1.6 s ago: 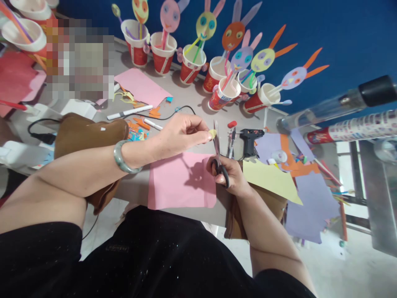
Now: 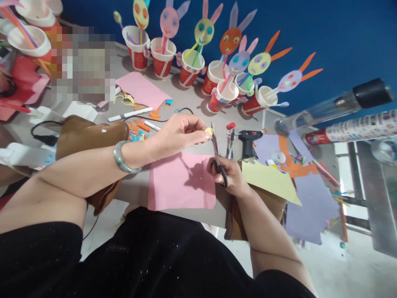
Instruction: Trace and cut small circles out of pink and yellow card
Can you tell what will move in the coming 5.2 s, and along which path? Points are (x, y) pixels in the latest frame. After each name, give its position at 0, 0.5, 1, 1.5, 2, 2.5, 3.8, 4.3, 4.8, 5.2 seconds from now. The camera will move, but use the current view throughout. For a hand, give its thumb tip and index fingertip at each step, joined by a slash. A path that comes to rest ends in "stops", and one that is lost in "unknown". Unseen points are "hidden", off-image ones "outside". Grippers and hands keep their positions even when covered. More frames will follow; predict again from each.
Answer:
black-handled scissors: (217, 157) (217, 157) (217, 157) (217, 157) (223, 155) (223, 153) (207, 150) (227, 149) (230, 142) (228, 142)
small yellow card circle: (208, 132) (208, 131) (209, 130) (208, 129) (208, 127) (206, 135) (183, 139) (173, 157) hidden hidden
pink card sheet: (182, 181) (182, 181) (182, 181) (182, 181) (182, 181) (182, 181) (182, 181) (201, 175) (210, 171) (208, 169)
left hand: (209, 135)/(202, 140) (211, 122)/(204, 138) (212, 133)/(201, 138) (209, 132)/(201, 136) (208, 125)/(204, 135) (207, 137)/(201, 141) (179, 142)/(176, 143) (169, 155)/(165, 157) (163, 160)/(156, 161) (181, 140)/(183, 139)
right hand: (214, 180)/(217, 177) (214, 179)/(217, 176) (214, 179)/(217, 176) (213, 179)/(216, 176) (218, 172)/(219, 173) (211, 164)/(217, 167) (208, 159)/(217, 161) (227, 156)/(234, 156) (233, 152)/(239, 150) (229, 151)/(233, 151)

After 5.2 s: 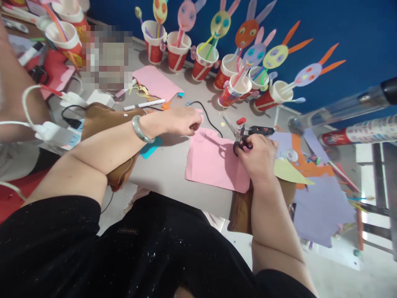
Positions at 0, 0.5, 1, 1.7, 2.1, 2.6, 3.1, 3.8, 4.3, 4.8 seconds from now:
black-handled scissors: (238, 136) (231, 127) (225, 110) (236, 115) (232, 117) (232, 120) (181, 145) (200, 139) (225, 137) (228, 140)
left hand: (191, 131)/(193, 131) (183, 116)/(189, 114) (182, 117)/(187, 115) (212, 128)/(217, 123) (210, 131)/(212, 130) (208, 130)/(207, 131) (196, 102)/(202, 102) (195, 93)/(201, 93) (182, 116)/(187, 114) (188, 114)/(192, 116)
right hand: (238, 145)/(243, 145) (227, 135)/(231, 136) (224, 120)/(229, 119) (211, 125)/(226, 125) (210, 124)/(223, 129) (210, 126)/(221, 132) (176, 155)/(189, 153) (197, 147)/(206, 147) (211, 144)/(221, 146) (215, 149)/(224, 151)

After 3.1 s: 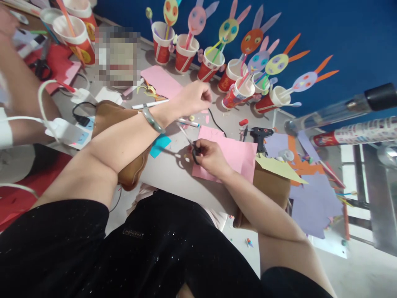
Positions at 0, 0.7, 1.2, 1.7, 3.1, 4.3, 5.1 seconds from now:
black-handled scissors: (192, 145) (210, 139) (233, 137) (236, 140) (216, 157) stops
small yellow card circle: (178, 156) (178, 156) (178, 156) (178, 156) hidden (184, 136) (171, 139)
left hand: (205, 104)/(211, 103) (205, 95)/(211, 95) (189, 116)/(193, 115) (196, 115)/(198, 116) (189, 124)/(197, 124) (207, 95)/(209, 91) (209, 92)/(209, 88)
right hand: (186, 155)/(198, 153) (206, 147)/(215, 146) (219, 144)/(228, 146) (222, 149)/(231, 151) (224, 132)/(223, 130) (184, 137)/(189, 134) (173, 133)/(177, 138)

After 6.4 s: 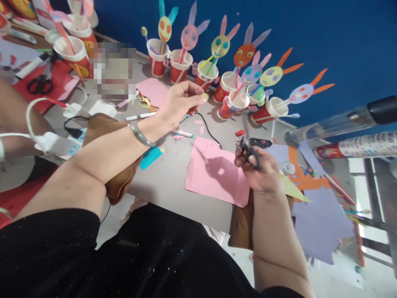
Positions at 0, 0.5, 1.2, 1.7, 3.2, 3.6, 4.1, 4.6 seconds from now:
black-handled scissors: (248, 145) (248, 145) (247, 152) (235, 158) (225, 156) stops
small yellow card circle: (205, 97) (224, 146) (226, 157) (227, 136) (225, 141) stops
left hand: (207, 99)/(200, 96) (225, 147)/(220, 137) (230, 160)/(222, 157) (238, 138)/(218, 139) (230, 143)/(217, 144) (230, 143)/(217, 142) (230, 144)/(216, 141) (228, 141)/(216, 140)
right hand: (243, 152)/(242, 155) (227, 157)/(231, 161) (221, 159)/(227, 162) (214, 176)/(223, 165) (216, 178)/(215, 169) (217, 178)/(216, 171) (218, 179)/(217, 172) (218, 180)/(218, 173)

